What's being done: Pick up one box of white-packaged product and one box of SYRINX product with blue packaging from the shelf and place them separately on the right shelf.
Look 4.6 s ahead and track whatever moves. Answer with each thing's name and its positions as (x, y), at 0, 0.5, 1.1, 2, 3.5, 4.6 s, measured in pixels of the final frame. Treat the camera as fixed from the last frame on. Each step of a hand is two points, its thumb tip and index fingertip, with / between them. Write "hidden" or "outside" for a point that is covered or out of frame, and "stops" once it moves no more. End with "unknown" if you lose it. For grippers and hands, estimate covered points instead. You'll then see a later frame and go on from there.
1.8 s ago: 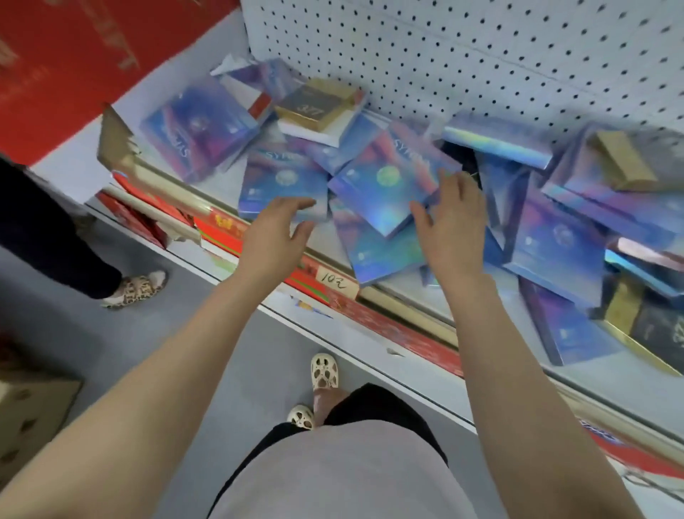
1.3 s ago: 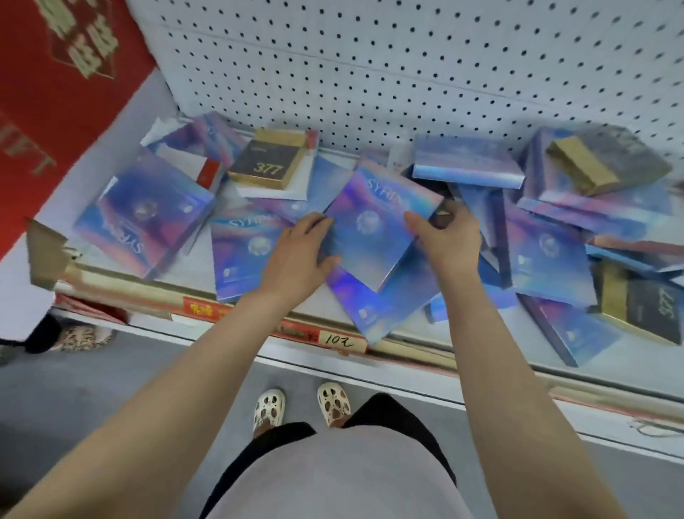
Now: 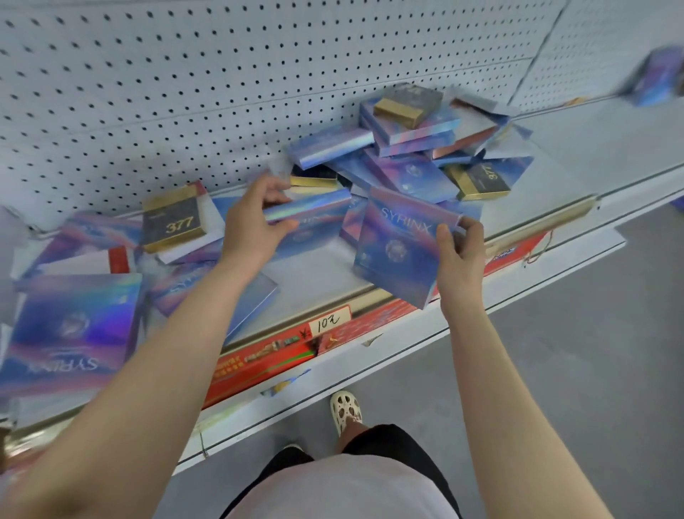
blue SYRINX box: (401, 248) (405, 249) (564, 346) outside outside outside
blue SYRINX box: (310, 220) (308, 230) (464, 300) outside outside outside
left hand: (297, 224)/(288, 189) (277, 220)/(273, 219) (438, 266)/(436, 272) outside outside outside/(677, 81)
right hand: (443, 226)/(448, 222) (429, 229)/(438, 231) (600, 342)/(600, 342) outside outside outside

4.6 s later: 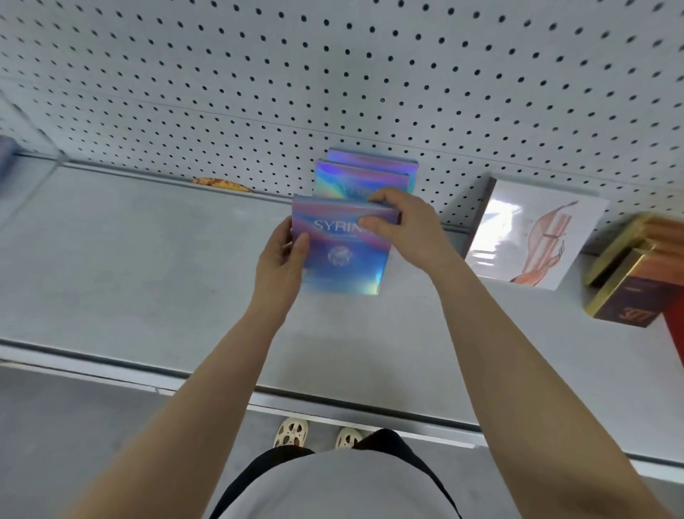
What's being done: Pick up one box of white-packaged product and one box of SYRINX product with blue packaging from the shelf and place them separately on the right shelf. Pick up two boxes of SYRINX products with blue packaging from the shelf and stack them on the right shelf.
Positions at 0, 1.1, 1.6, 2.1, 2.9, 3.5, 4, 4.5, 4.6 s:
blue SYRINX box: (341, 248) (332, 230) stops
left hand: (305, 238)/(304, 223) (270, 265)/(272, 242) outside outside outside outside outside outside outside
right hand: (362, 219)/(369, 207) (345, 213)/(351, 188) (69, 362)/(81, 343) outside outside outside outside outside outside

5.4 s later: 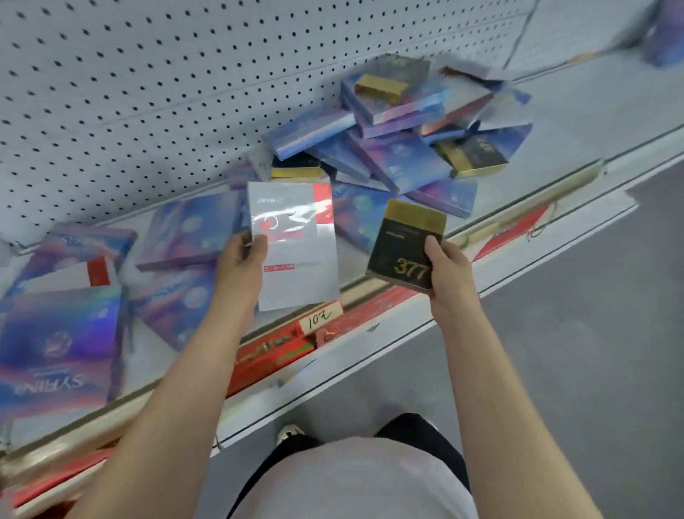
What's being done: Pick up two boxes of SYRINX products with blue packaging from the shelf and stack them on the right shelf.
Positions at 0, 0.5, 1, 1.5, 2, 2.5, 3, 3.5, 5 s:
black and gold 377 box: (407, 247) (661, 275) outside outside outside outside outside outside hidden
white box with red corner: (294, 244) (570, 248) outside outside outside outside outside outside (638, 19)
left hand: (263, 233)/(268, 237) (540, 233)/(540, 228) outside outside outside outside outside outside (614, 60)/(597, 54)
right hand: (425, 237)/(423, 241) outside outside outside outside outside outside outside (636, 2)/outside

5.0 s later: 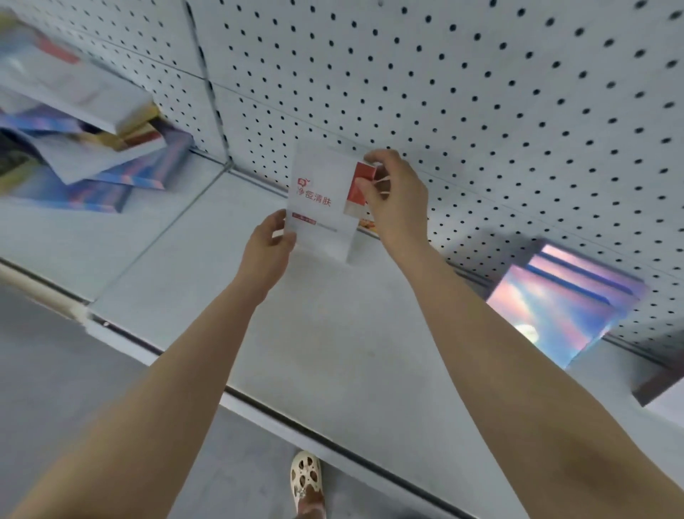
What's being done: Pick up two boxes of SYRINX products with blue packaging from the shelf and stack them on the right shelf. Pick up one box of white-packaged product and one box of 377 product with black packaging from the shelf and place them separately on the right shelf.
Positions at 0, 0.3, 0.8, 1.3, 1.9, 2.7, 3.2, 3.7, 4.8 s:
left hand: (290, 236)/(292, 212) (291, 230)/(288, 214) (281, 241)/(276, 214) (153, 389)/(167, 364) outside outside outside outside outside
right hand: (361, 180)/(365, 162) (359, 191)/(362, 154) (361, 204)/(360, 170) (245, 338)/(241, 319) outside outside outside outside outside

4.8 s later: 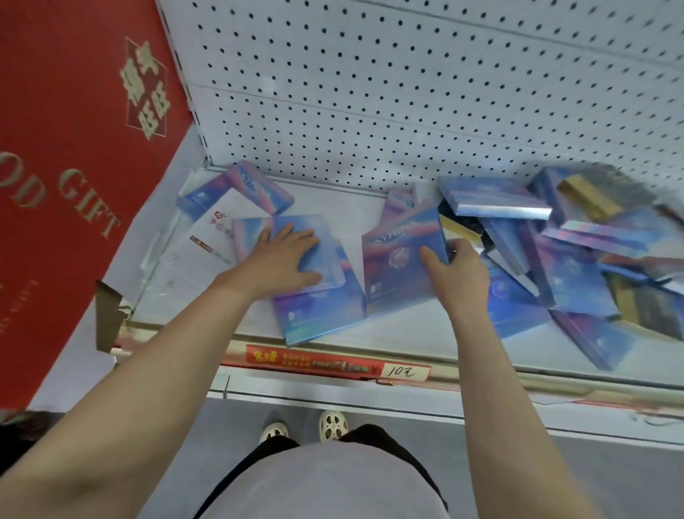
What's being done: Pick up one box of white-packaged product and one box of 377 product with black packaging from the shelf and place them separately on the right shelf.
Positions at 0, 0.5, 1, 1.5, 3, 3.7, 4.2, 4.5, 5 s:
blue SYRINX box: (291, 254) (294, 250) (285, 250) (325, 237) outside outside outside outside outside
blue SYRINX box: (403, 260) (390, 252) (381, 250) (438, 267) outside outside outside outside outside
left hand: (322, 279)/(317, 234) (289, 284)/(320, 281) (280, 274)/(212, 238) (287, 217)/(289, 221) outside outside outside outside outside
right hand: (427, 247)/(441, 249) (416, 245)/(427, 242) (398, 232)/(414, 238) (463, 269)/(478, 264) outside outside outside outside outside

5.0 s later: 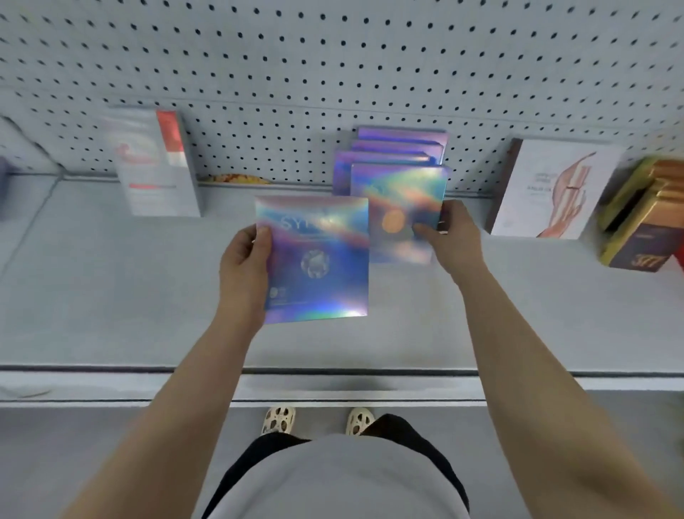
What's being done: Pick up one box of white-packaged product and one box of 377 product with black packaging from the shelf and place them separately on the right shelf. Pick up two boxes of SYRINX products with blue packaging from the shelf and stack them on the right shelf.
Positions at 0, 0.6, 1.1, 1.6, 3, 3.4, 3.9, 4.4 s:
blue SYRINX box: (313, 259) (376, 255) (380, 231) (382, 229) hidden hidden hidden hidden
blue SYRINX box: (398, 214) (411, 184) (411, 184) (411, 184) hidden hidden hidden hidden
left hand: (265, 228)/(277, 235) (336, 243)/(334, 222) (344, 253)/(332, 226) (305, 274)/(308, 257) outside outside outside outside
right hand: (415, 229)/(432, 218) (400, 229)/(406, 205) (401, 221)/(405, 182) (391, 215)/(392, 193) outside outside outside outside

